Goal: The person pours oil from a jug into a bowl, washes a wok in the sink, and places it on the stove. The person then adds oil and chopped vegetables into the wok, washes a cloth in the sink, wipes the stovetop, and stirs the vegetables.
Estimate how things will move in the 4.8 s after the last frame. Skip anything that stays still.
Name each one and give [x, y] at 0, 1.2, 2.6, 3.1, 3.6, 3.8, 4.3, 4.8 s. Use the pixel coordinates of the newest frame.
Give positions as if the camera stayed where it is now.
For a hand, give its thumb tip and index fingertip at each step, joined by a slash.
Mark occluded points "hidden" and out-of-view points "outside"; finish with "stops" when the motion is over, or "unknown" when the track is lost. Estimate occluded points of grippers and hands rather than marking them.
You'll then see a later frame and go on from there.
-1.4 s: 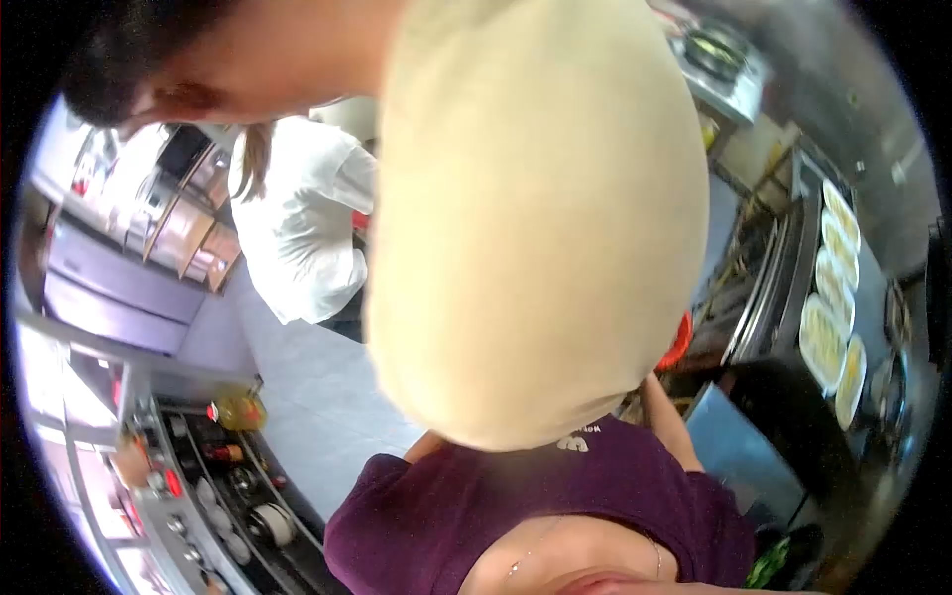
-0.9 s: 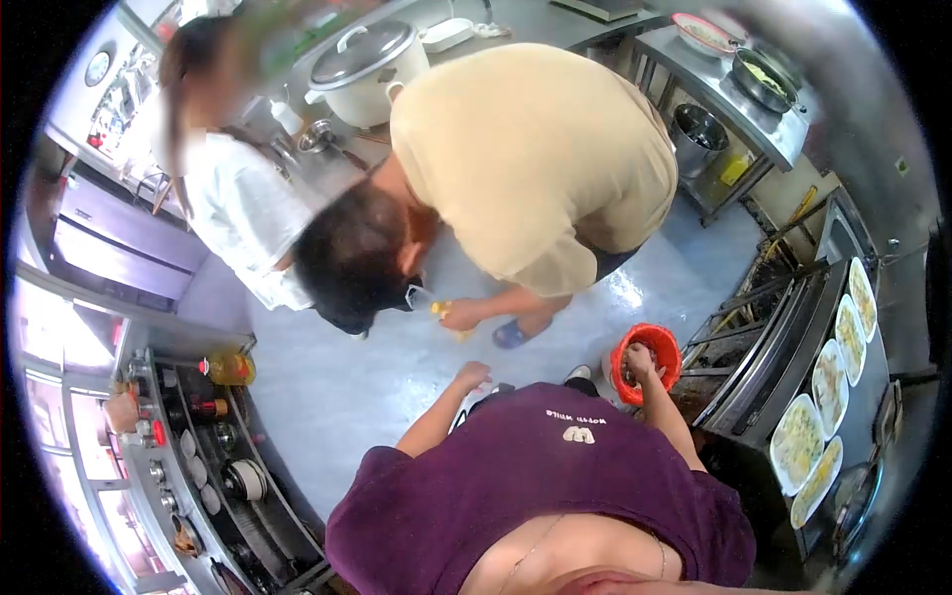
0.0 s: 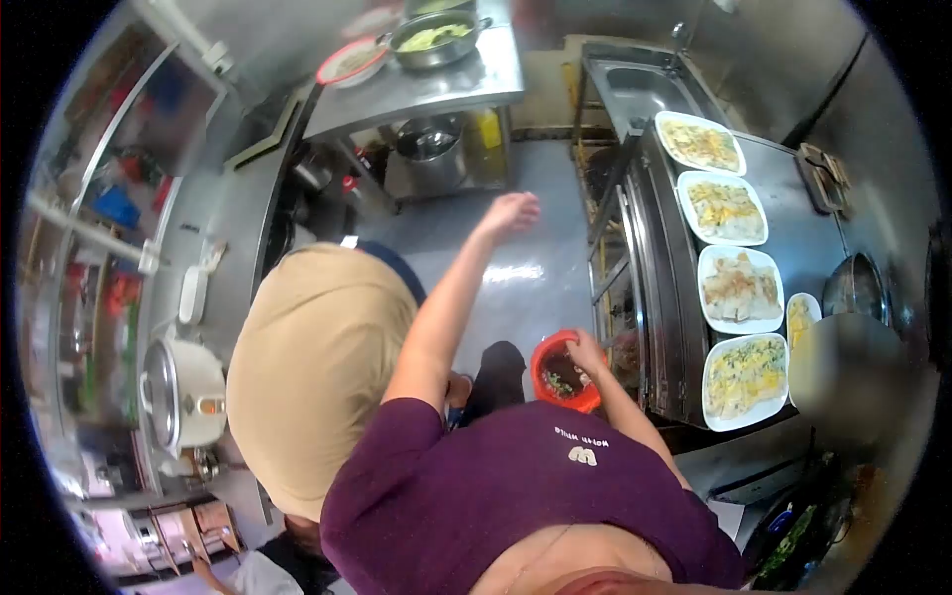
long metal ladle: [433, 40] [443, 30] outside outside outside [776, 593] outside outside
left hand: [529, 196]/[536, 201] [454, 45]/[460, 50] [556, 379]/[558, 368] [530, 421]/[525, 418] [540, 428]/[538, 425] [560, 429]/[554, 426] [554, 423]/[548, 422] [550, 429]/[546, 427]
right hand: [571, 340]/[573, 330] [574, 273]/[574, 275] outside unknown

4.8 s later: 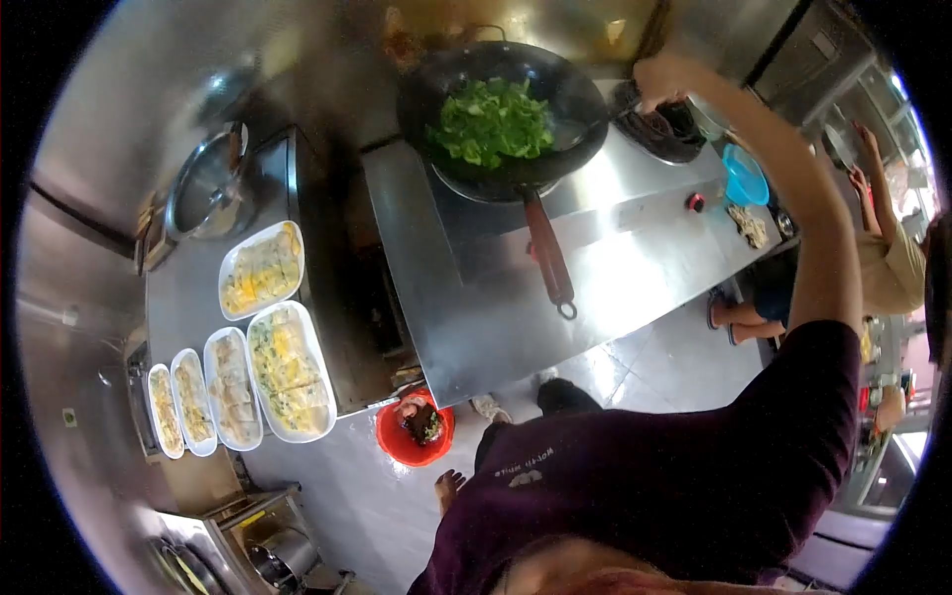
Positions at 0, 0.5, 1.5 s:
long metal ladle: [592, 120] [599, 100] [580, 93]
left hand: [449, 472]/[452, 469] [496, 451]/[496, 448] [482, 455]/[484, 454]
right hand: [647, 103]/[659, 98] [645, 93]/[651, 81] [630, 85]/[644, 75]

